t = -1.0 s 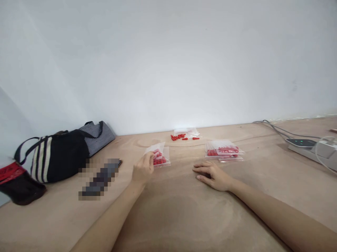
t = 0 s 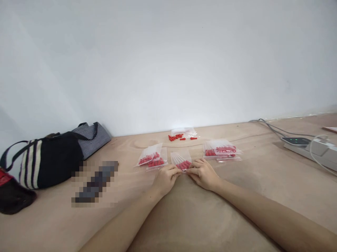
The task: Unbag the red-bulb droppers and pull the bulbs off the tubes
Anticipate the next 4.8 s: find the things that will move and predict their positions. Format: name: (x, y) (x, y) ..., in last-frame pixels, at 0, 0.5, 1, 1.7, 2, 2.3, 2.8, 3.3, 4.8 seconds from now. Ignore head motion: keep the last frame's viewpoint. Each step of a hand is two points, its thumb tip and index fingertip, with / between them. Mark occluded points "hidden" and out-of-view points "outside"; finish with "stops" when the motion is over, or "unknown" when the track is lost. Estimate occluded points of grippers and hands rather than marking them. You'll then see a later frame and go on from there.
clear zip bag for droppers: (181, 162) (183, 163) (184, 162) (184, 162) (184, 162) (184, 162) (185, 163) (182, 165) (181, 173)
left hand: (180, 173)/(184, 174) (182, 167)/(175, 163) (184, 168)/(176, 163) (187, 172)/(177, 162) (187, 170)/(177, 161) (187, 171)/(178, 161) (188, 173)/(178, 161) (185, 177)/(181, 163) (179, 181)/(183, 170)

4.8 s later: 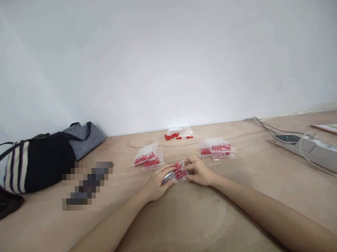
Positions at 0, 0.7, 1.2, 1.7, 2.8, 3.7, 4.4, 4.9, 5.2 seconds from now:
clear zip bag for droppers: (176, 173) (177, 173) (167, 173) (166, 173) (168, 175) (171, 175) stops
bunch of red-bulb droppers: hidden (185, 171) (195, 166) (200, 161) stops
bunch of red-bulb droppers: hidden hidden hidden hidden (175, 173) (187, 169) (203, 153) (195, 161) (192, 162)
left hand: (174, 181)/(179, 169) (174, 181)/(179, 170) (161, 180)/(167, 171) (160, 179)/(166, 171) (166, 180)/(171, 168) (166, 181)/(170, 170) (166, 181)/(170, 171) (166, 180)/(170, 171) (166, 180)/(169, 168)
right hand: (184, 178)/(181, 175) (186, 177)/(186, 174) (199, 168)/(201, 165) (203, 161)/(205, 162) (178, 178)/(174, 178) (191, 172)/(189, 168) (205, 157)/(204, 153) (198, 165)/(193, 162) (185, 171)/(182, 170)

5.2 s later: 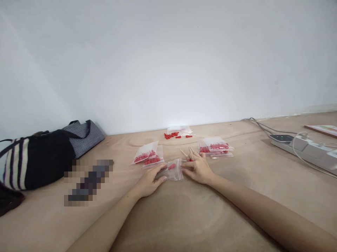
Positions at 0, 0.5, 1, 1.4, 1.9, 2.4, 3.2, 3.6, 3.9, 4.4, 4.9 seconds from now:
clear zip bag for droppers: (171, 171) (168, 171) (170, 170) (164, 170) (167, 172) (152, 172) (147, 167) stops
clear zip bag for droppers: (145, 153) (145, 153) (145, 153) (145, 153) (145, 153) (145, 153) (141, 149) (166, 144) (175, 147) (181, 152) (187, 148)
red-bulb dropper: hidden (175, 167) (202, 159) (195, 169) (186, 161) (187, 162) (189, 165) (177, 165) (176, 165) stops
left hand: (166, 177)/(168, 165) (166, 178)/(169, 166) (165, 178)/(169, 167) (158, 180)/(162, 173) (161, 181)/(169, 173) (145, 184)/(152, 175) (139, 151)/(140, 152) (166, 150)/(167, 150) (176, 156)/(177, 159) (181, 165)/(182, 165) (171, 165)/(172, 164)
right hand: (184, 169)/(181, 168) (175, 168)/(176, 167) (208, 162)/(208, 161) (199, 173)/(204, 175) (185, 160)/(184, 156) (185, 151)/(185, 149) (192, 165)/(190, 160) (187, 164)/(188, 162) (188, 165)/(187, 162) (189, 164)/(186, 162) (195, 151)/(195, 151)

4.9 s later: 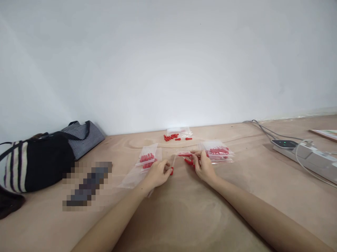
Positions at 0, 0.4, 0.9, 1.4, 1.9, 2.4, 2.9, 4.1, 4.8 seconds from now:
clear zip bag for droppers: (186, 153) (195, 149) (182, 153) (172, 173) (173, 167) (173, 167) (173, 165) stops
red-bulb dropper: (172, 169) (180, 162) hidden hidden hidden hidden hidden hidden hidden
left hand: (170, 170)/(171, 169) (180, 160)/(181, 159) (159, 171)/(163, 171) (150, 180)/(153, 176) (178, 177)/(180, 181) (178, 179)/(178, 181) (179, 178)/(178, 180) (178, 173)/(178, 176) (173, 169)/(174, 173)
right hand: (195, 156)/(194, 157) (202, 153)/(203, 153) (194, 159)/(194, 159) (185, 178)/(184, 179) (188, 174)/(186, 175) (185, 177)/(181, 179) (183, 172)/(187, 181) (180, 171)/(184, 179) (186, 175)/(187, 179)

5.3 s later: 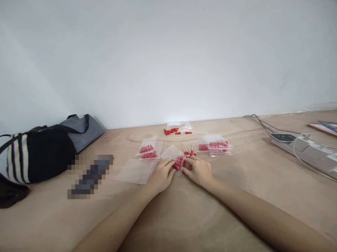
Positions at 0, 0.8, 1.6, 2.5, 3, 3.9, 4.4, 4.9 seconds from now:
clear zip bag for droppers: (174, 158) (174, 170) (171, 170) stops
bunch of red-bulb droppers: hidden (182, 169) (211, 146) (197, 153) stops
bunch of red-bulb droppers: hidden hidden hidden hidden (176, 172) (178, 173) (190, 167) (219, 143)
left hand: (173, 170)/(178, 163) (171, 178)/(174, 172) (166, 177)/(168, 172) stops
right hand: (183, 168)/(182, 161) (189, 177)/(184, 172) (215, 151)/(216, 149) (196, 156)/(197, 154) (183, 177)/(175, 169) (183, 177)/(176, 171) (191, 171)/(190, 167) (211, 144)/(212, 145)

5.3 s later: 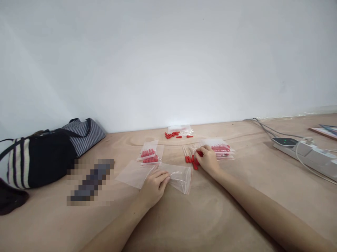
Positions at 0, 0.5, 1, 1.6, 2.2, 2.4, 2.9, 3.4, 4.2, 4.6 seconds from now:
clear zip bag for droppers: (135, 174) (135, 174) (135, 174) (135, 174) (135, 174) (135, 174) (135, 174) (131, 168) (135, 167) (135, 167)
clear zip bag for droppers: (176, 178) (145, 173) (141, 171) (145, 176) (145, 176) (145, 176) (147, 186) (141, 167) (144, 164) (144, 164)
clear zip bag for droppers: (149, 150) (149, 150) (149, 150) (150, 149) (152, 147) (159, 145) (173, 160) (173, 164) (177, 182) (178, 180)
left hand: (169, 177)/(173, 176) (138, 173)/(139, 170) (145, 183)/(147, 172) (156, 156)/(154, 156) (153, 147)/(153, 149) (162, 146)/(161, 148) (159, 173)/(161, 166) (150, 171)/(148, 160) (178, 188)/(183, 176) (182, 177)/(185, 171)
right hand: (197, 152)/(196, 154) (195, 154)/(196, 157) (196, 160)/(193, 161) (196, 169)/(191, 164) (189, 160)/(187, 158) (193, 165)/(189, 164) (187, 174)/(183, 166) (183, 170)/(177, 171) (194, 173)/(190, 172) (190, 181)/(194, 182)

